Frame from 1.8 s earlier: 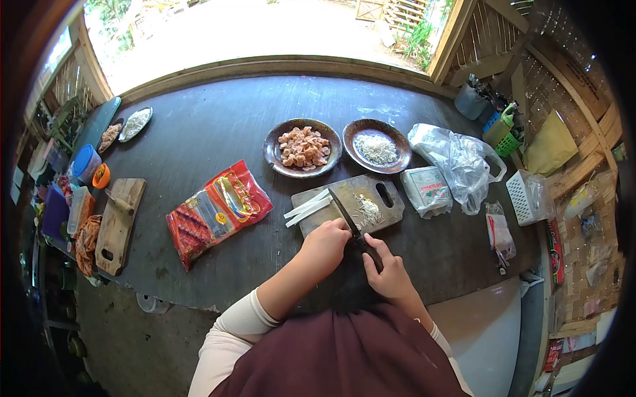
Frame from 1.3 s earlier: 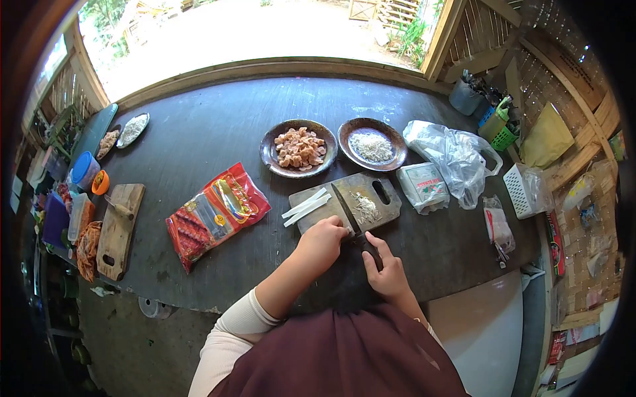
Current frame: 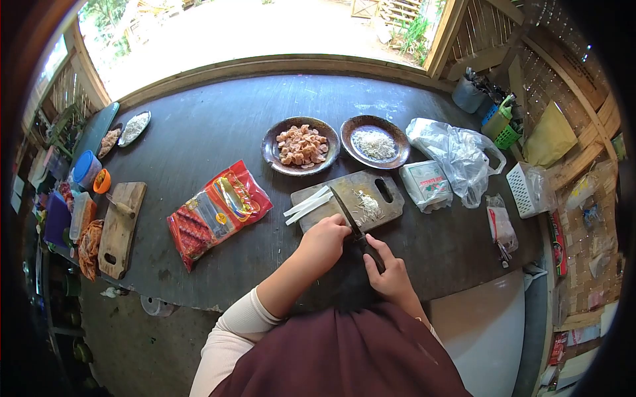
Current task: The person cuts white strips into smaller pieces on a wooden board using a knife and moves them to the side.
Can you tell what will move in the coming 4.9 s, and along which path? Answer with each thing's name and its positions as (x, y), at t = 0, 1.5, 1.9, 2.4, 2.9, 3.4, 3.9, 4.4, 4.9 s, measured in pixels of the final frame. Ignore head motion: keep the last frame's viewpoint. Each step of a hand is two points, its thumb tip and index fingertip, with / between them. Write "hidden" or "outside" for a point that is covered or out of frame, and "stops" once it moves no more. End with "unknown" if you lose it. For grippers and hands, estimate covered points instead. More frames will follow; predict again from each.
black-handled kitchen knife: (356, 228) (363, 223) (359, 234) (359, 236) (362, 240) (358, 237) (358, 230) (359, 237) (354, 232)
right hand: (367, 256)/(369, 234) (372, 249)/(376, 229) (369, 263)/(373, 241) (369, 264)/(372, 242) (372, 267)/(375, 246) (367, 264)/(371, 242) (368, 258)/(371, 240) (368, 264)/(372, 244) (363, 261)/(366, 239)

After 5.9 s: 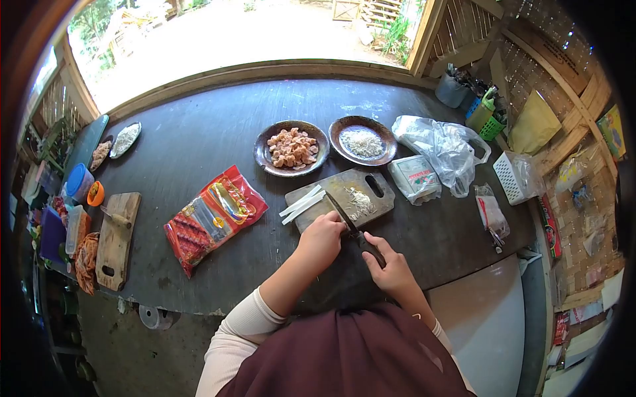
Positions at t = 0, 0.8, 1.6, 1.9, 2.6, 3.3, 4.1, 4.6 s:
right hand: (365, 254)/(368, 233) (364, 254)/(365, 232) (363, 253)/(367, 231) (363, 256)/(367, 234) (354, 249)/(356, 225) (356, 247)/(360, 226) (370, 257)/(372, 236) (369, 266)/(371, 243)

